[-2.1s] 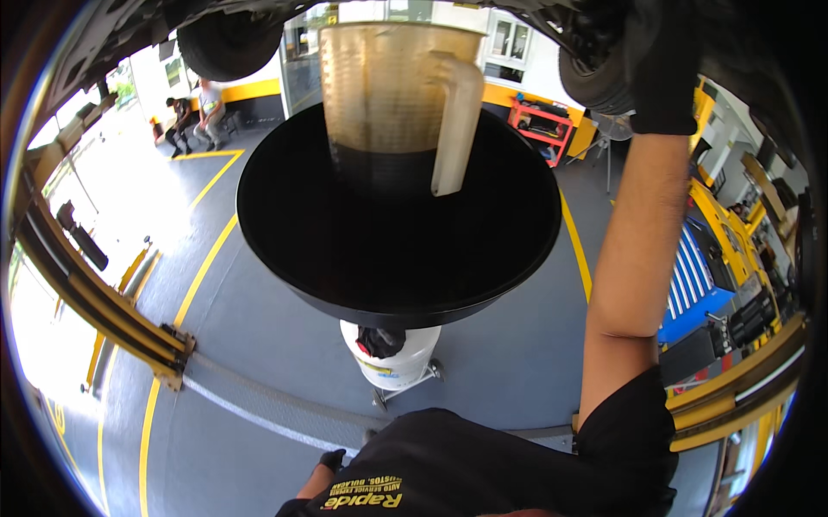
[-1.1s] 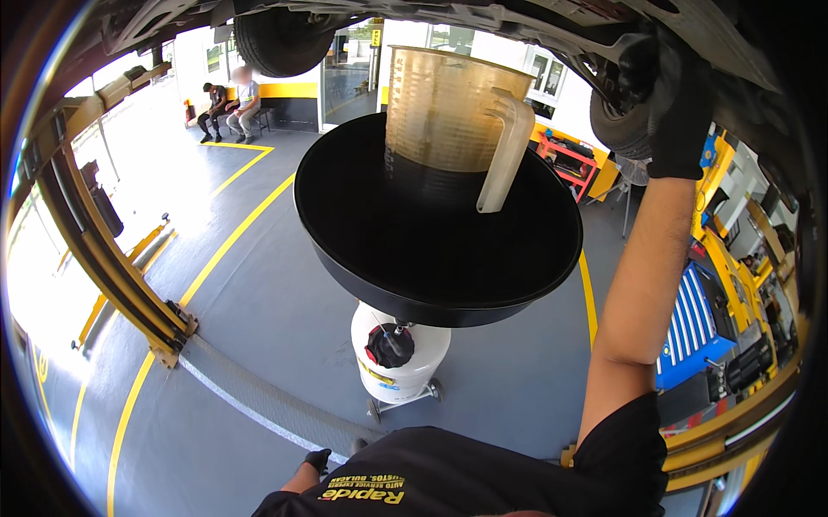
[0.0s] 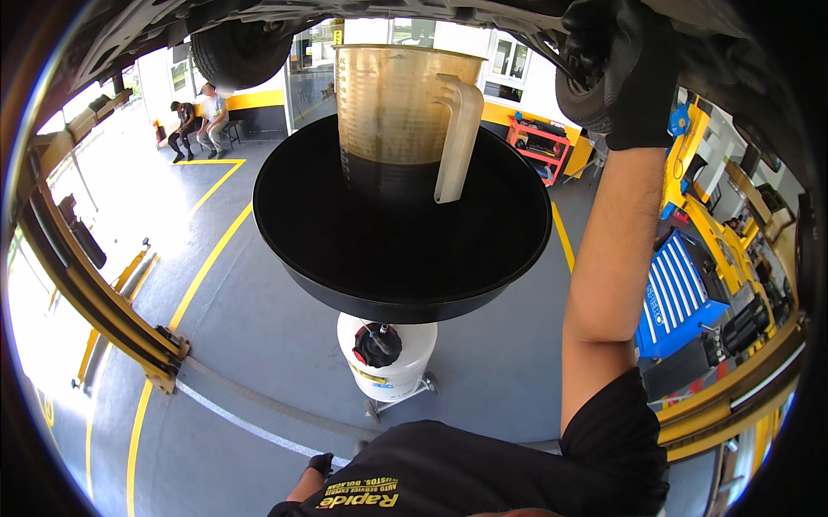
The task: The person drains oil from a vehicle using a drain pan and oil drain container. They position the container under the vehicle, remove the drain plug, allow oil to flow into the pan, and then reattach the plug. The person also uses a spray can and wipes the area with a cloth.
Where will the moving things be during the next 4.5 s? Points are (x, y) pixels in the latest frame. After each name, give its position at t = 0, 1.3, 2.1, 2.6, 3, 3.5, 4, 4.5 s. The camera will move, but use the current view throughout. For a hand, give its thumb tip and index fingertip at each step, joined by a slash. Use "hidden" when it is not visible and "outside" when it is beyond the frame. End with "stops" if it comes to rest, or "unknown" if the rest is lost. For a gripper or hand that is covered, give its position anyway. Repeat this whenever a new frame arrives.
left hand: (333, 451)/(334, 457) (332, 462)/(336, 467) (335, 470)/(333, 466) (338, 458)/(335, 456) (337, 453)/(333, 452) (337, 440)/(334, 441) stops
right hand: outside outside outside outside outside outside (592, 3)/outside outside

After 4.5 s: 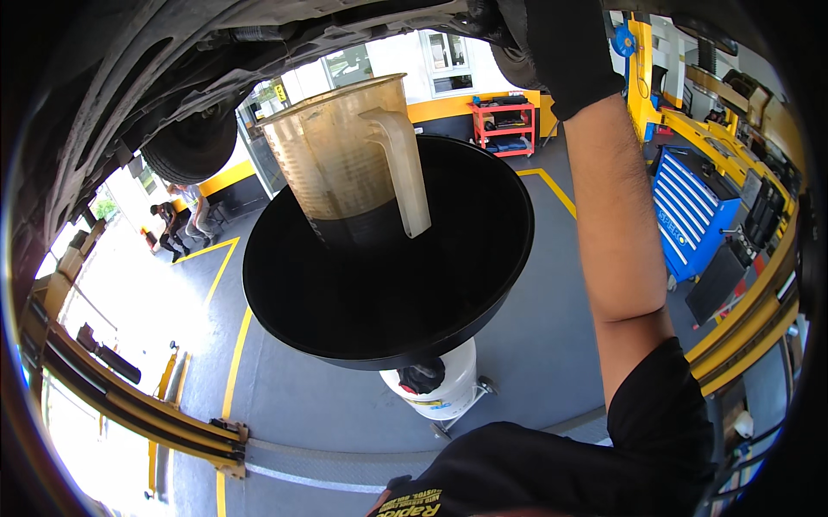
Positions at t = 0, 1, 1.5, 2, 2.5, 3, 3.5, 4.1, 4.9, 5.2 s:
ratchet wrench with blue-black handle: hidden hidden hidden hidden hidden (618, 198) (598, 253) (583, 316) (607, 369) (619, 336)
chrome socket: hidden hidden hidden hidden hidden hidden hidden hidden (538, 359) (592, 338)
left hand: (417, 473)/(414, 475) (474, 444)/(478, 456) (559, 324)/(555, 327) (597, 235)/(595, 235) (631, 231)/(628, 241) (641, 296)/(642, 304) (579, 345)/(571, 354) (431, 345)/(422, 349) (543, 360)/(539, 359) (592, 348)/(590, 339)
right hand: outside (613, 498)/(616, 505) (653, 320)/(659, 319) (669, 162)/(670, 160) (651, 146)/(651, 144) (615, 200)/(618, 200) (584, 255)/(585, 261) (561, 307)/(565, 314) (595, 354)/(592, 364) (612, 326)/(607, 339)

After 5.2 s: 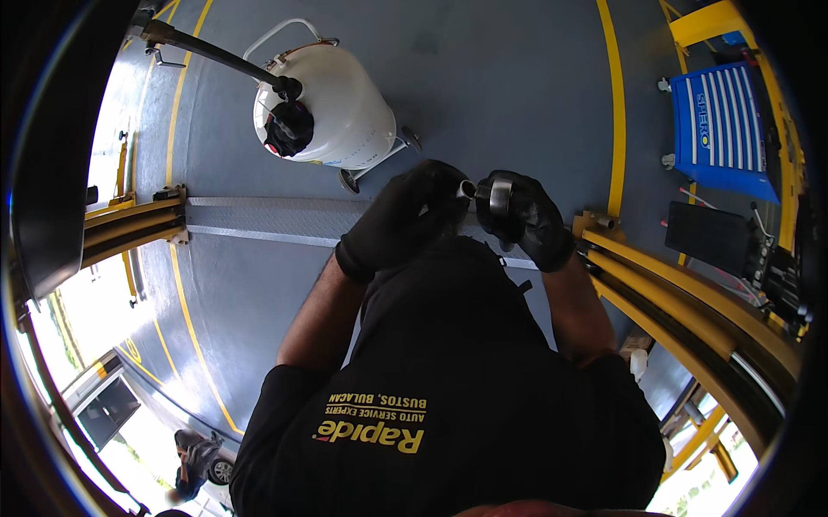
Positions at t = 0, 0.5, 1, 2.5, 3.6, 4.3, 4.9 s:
ratchet wrench with blue-black handle: (510, 222) (479, 207) (507, 171) (421, 116) hidden hidden hidden
chrome socket: (466, 189) (426, 171) (426, 187) (397, 99) hidden hidden hidden
left hand: (454, 208)/(461, 190) (412, 164)/(432, 146) (425, 152)/(415, 156) (355, 111)/(361, 121) unknown
right hand: (506, 196)/(489, 211) (456, 212)/(459, 196) (443, 197)/(456, 188) (398, 98)/(404, 80) unknown

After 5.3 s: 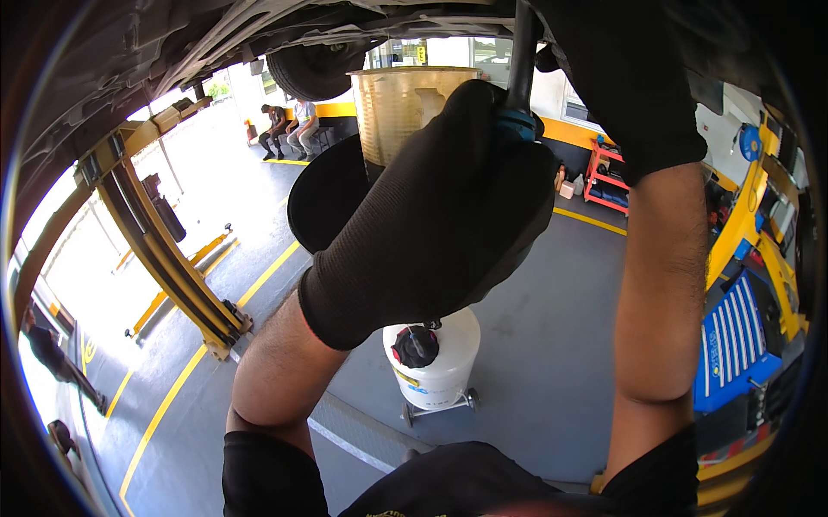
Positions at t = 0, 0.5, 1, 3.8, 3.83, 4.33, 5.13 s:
ratchet wrench with blue-black handle: (521, 75) (518, 85) (513, 75) (528, 101) (546, 110) (537, 99) (528, 98)
left hand: (482, 211)/(518, 165) (530, 162)/(527, 138) (493, 218)/(527, 174) (543, 133)/(548, 157) (547, 124)/(559, 165) (563, 130)/(559, 117) (539, 141)/(548, 123)
right hand: outside outside outside (555, 46)/outside (568, 50)/outside outside (517, 9)/outside

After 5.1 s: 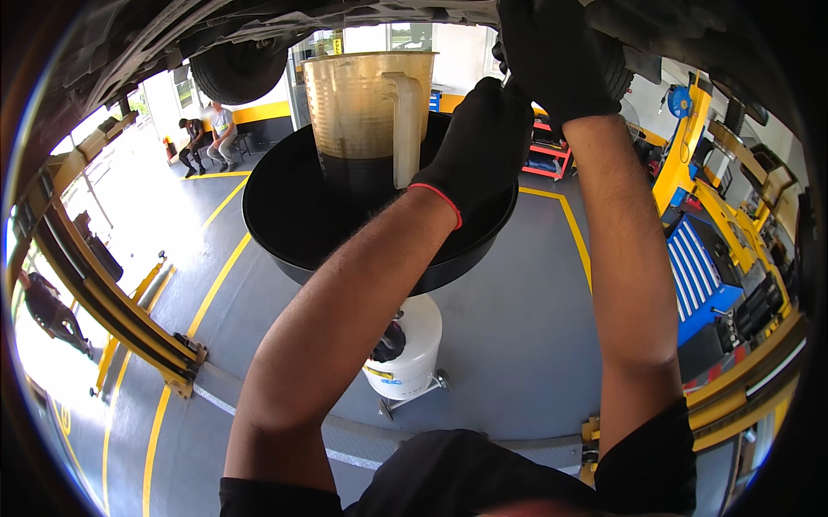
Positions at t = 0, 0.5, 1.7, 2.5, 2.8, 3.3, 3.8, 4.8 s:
ratchet wrench with blue-black handle: (508, 80) (514, 81) (513, 78) (520, 84) (514, 80) (522, 83) (512, 66) (533, 363)
chrome socket: hidden hidden hidden hidden hidden hidden outside (570, 335)
left hand: (515, 120)/(521, 103) (521, 127)/(527, 106) (524, 99)/(516, 99) (544, 102)/(525, 111) (520, 115)/(516, 103) (530, 125)/(529, 102) (524, 119)/(525, 106) (501, 393)/(498, 371)
right hand: outside outside (520, 6)/outside outside outside outside outside (543, 360)/(550, 340)

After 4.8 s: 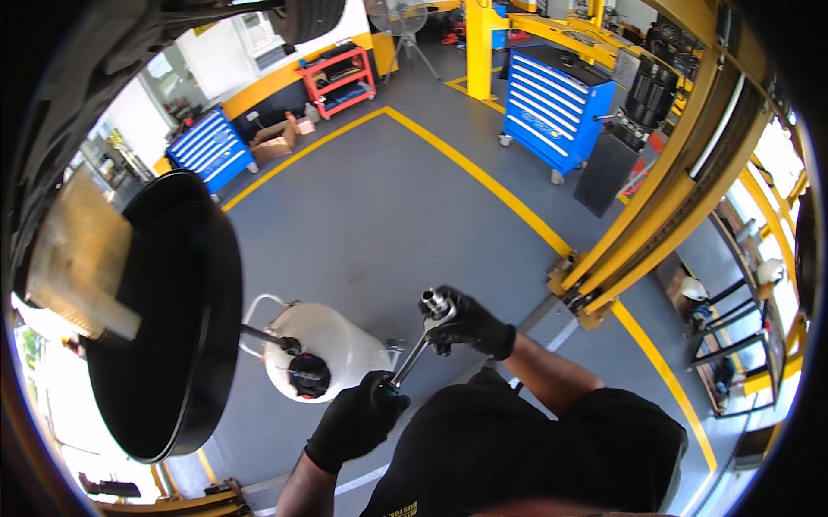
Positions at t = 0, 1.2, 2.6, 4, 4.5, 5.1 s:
ratchet wrench with blue-black handle: (409, 361) (542, 151) (559, 58) hidden hidden hidden
chrome socket: (431, 299) (536, 130) (548, 50) hidden hidden hidden
spray can with red and white label: hidden hidden hidden (749, 232) (749, 232) (769, 241)
left hand: (405, 406)/(388, 383) (490, 110)/(487, 100) (544, 52)/(548, 54) (721, 213)/(720, 199) (723, 205)/(723, 198) (722, 213)/(724, 205)
right hand: (426, 335)/(422, 306) (541, 156)/(540, 160) (559, 73)/(563, 69) (674, 197)/(677, 204) (739, 223)/(749, 230) (767, 233)/(772, 243)

